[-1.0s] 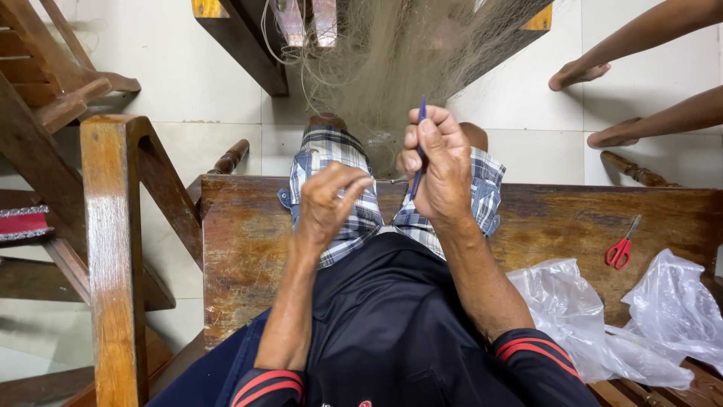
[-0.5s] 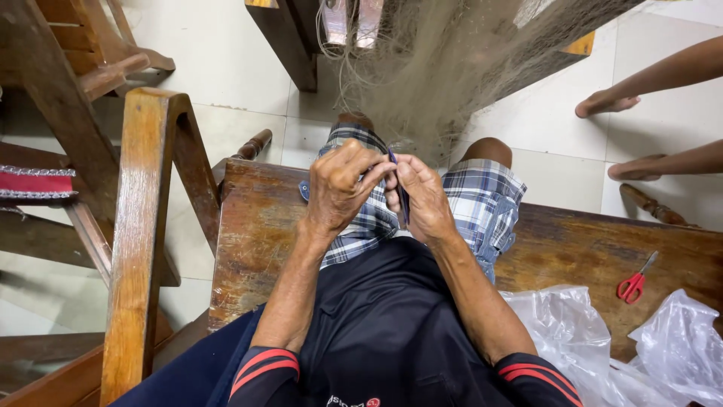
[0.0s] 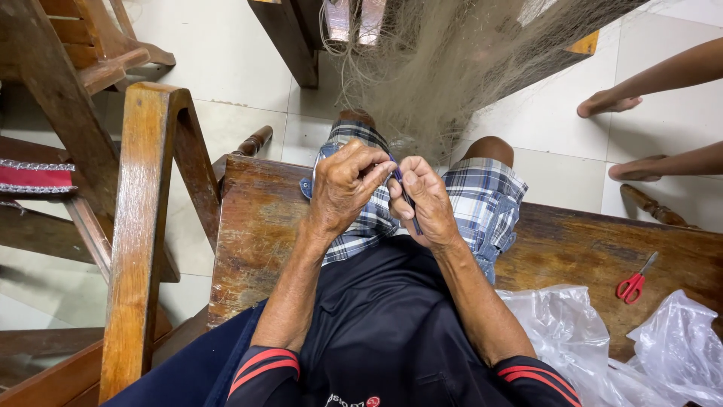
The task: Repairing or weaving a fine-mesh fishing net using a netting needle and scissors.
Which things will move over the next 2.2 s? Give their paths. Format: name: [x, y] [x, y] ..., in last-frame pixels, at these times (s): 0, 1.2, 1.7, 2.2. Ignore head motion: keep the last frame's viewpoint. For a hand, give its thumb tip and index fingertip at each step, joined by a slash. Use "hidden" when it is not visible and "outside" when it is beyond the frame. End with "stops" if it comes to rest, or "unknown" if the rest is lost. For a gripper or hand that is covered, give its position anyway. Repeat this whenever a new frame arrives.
blue netting needle: [406, 199] [432, 162] [455, 159] [456, 161]
left hand: [392, 161]/[390, 164] [391, 196]/[394, 197] [427, 213]/[437, 207] [410, 194]/[414, 190]
right hand: [408, 173]/[400, 171] [438, 145]/[429, 140] [475, 136]/[465, 127] [471, 139]/[462, 131]

